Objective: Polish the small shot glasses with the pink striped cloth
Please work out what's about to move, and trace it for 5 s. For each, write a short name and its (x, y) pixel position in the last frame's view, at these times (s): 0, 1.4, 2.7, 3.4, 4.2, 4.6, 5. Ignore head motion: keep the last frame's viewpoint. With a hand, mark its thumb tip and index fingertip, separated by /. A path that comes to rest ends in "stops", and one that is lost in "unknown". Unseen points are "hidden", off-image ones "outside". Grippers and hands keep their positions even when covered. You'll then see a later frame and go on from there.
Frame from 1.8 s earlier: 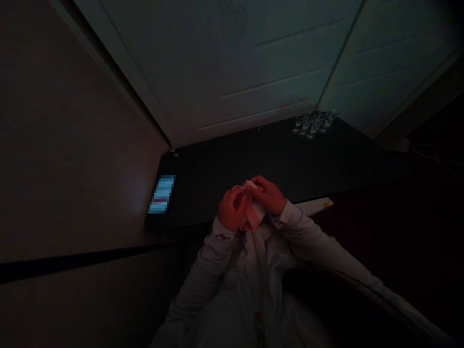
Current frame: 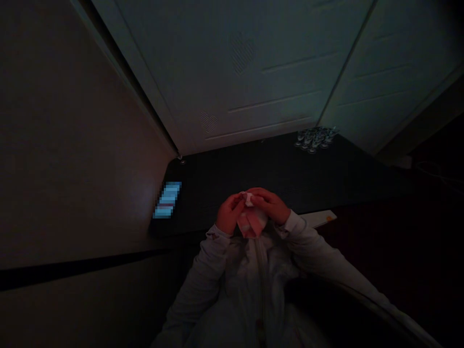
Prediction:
pink striped cloth: (252, 217) (255, 208) (253, 214) (254, 217) stops
left hand: (245, 201)/(245, 195) (244, 202)/(242, 195) (242, 202)/(241, 195) (244, 203)/(243, 196) (236, 197)/(238, 194) stops
right hand: (251, 199)/(246, 197) (266, 182)/(260, 182) (256, 193)/(253, 193) (255, 195)/(252, 195) (257, 196)/(254, 193) (253, 199)/(251, 193) (253, 202)/(252, 197)

